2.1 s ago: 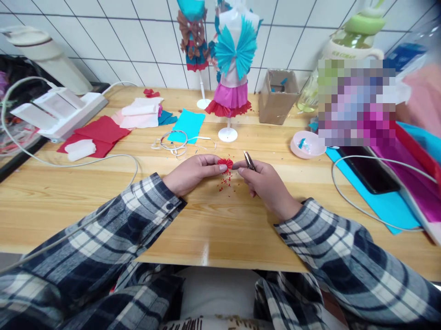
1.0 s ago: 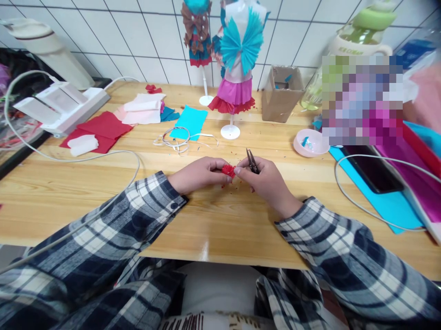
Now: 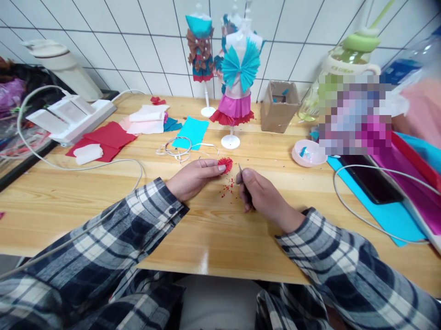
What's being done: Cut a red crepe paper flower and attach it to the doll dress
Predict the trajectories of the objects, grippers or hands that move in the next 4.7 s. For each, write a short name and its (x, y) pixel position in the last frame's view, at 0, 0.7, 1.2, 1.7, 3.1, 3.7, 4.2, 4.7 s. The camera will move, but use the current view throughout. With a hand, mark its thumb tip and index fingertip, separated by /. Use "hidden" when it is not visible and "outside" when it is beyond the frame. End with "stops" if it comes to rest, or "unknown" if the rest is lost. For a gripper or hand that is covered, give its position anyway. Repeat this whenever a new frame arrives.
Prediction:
red crepe paper flower: (225, 165) (227, 167) (227, 166) (226, 169) (227, 176) (226, 175) stops
left hand: (226, 169)/(230, 168) (228, 171)/(230, 172) (228, 171)/(230, 171) (225, 173)/(229, 173) (227, 180)/(230, 179) (227, 179)/(230, 179) (227, 179)/(230, 179) (225, 175)/(228, 175)
right hand: (244, 170)/(238, 184) (234, 179)/(238, 195) (233, 179)/(238, 195) (239, 175)/(237, 195) (233, 181)/(243, 198) stops

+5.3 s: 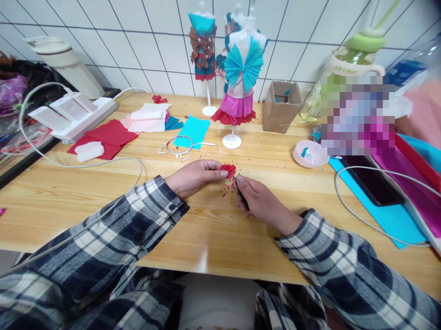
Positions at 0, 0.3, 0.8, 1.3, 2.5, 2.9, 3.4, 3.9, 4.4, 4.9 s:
small black thread snips: (239, 189) (239, 189) (239, 188) (238, 188) (239, 188) (240, 187) (238, 187) (237, 186) (242, 177) (250, 179)
right hand: (236, 175)/(238, 193) (235, 176)/(238, 195) (236, 178)/(242, 197) (234, 180)/(245, 199) (236, 175)/(238, 194) (236, 177)/(241, 196) (234, 177)/(240, 196) (234, 180)/(245, 197) (236, 178)/(236, 190) (231, 189)/(235, 187)

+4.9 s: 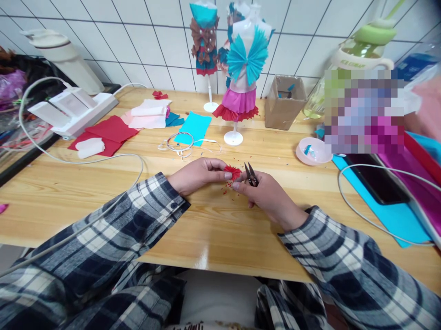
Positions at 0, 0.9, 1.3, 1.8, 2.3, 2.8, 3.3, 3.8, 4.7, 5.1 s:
red crepe paper flower: (233, 173) (230, 177) (234, 177) (230, 179) (230, 179) (230, 176) (231, 172) (227, 164) (231, 179) (234, 178)
small black thread snips: (252, 176) (255, 170) (259, 171) (256, 173) (253, 173) (253, 173) (256, 169) (241, 177) (252, 173) (255, 171)
left hand: (233, 177)/(232, 177) (231, 181)/(234, 182) (232, 179)/(237, 180) (235, 188)/(233, 190) (233, 188)/(234, 190) (234, 184)/(234, 185) (234, 182)/(236, 181) (231, 172)/(232, 172) (235, 189)/(235, 189) (237, 182)/(235, 185)
right hand: (232, 186)/(236, 184) (240, 175)/(238, 179) (240, 177)/(243, 178) (238, 179)/(240, 182) (236, 182)/(239, 184) (237, 179)/(236, 183) (241, 173)/(241, 177) stops

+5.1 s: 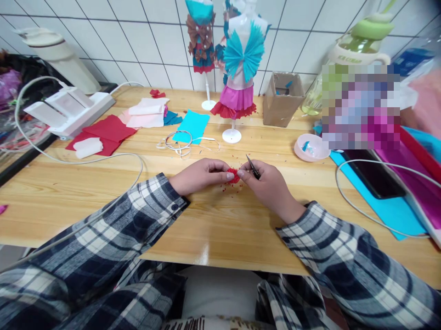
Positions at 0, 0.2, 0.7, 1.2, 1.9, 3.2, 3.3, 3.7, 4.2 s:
red crepe paper flower: (233, 175) (231, 168) (227, 161) (228, 161) (227, 165) stops
small black thread snips: (254, 168) (251, 166) (235, 179) stops
left hand: (236, 178)/(234, 182) (232, 170)/(232, 174) (228, 162)/(230, 164) (230, 162)/(231, 165) (227, 166)/(229, 167) stops
right hand: (238, 172)/(241, 175) (247, 162)/(242, 172) (236, 173)/(236, 187) (235, 173)/(238, 188) (238, 174)/(239, 190) (234, 175)/(243, 190) stops

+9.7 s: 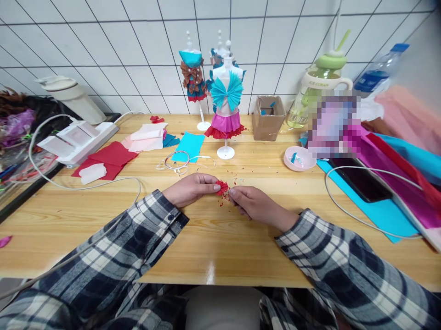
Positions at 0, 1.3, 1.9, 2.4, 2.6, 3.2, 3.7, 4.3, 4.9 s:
small black thread snips: (232, 196) (233, 194) (239, 190) (235, 190) (235, 191) (238, 187) (247, 185) stops
left hand: (222, 188)/(223, 190) (222, 188)/(224, 188) (222, 181)/(221, 181) (223, 184)/(222, 183) (222, 184)/(222, 183) (222, 183)/(222, 184) (227, 191)/(233, 188) (231, 194)/(230, 196) (228, 193)/(229, 194)
right hand: (229, 189)/(237, 205) (229, 191)/(238, 205) (236, 180)/(234, 196) (234, 183)/(235, 199) (233, 184)/(235, 200) (235, 181)/(237, 195) (234, 190)/(235, 193) (232, 188)/(233, 192) (229, 192)/(231, 191)

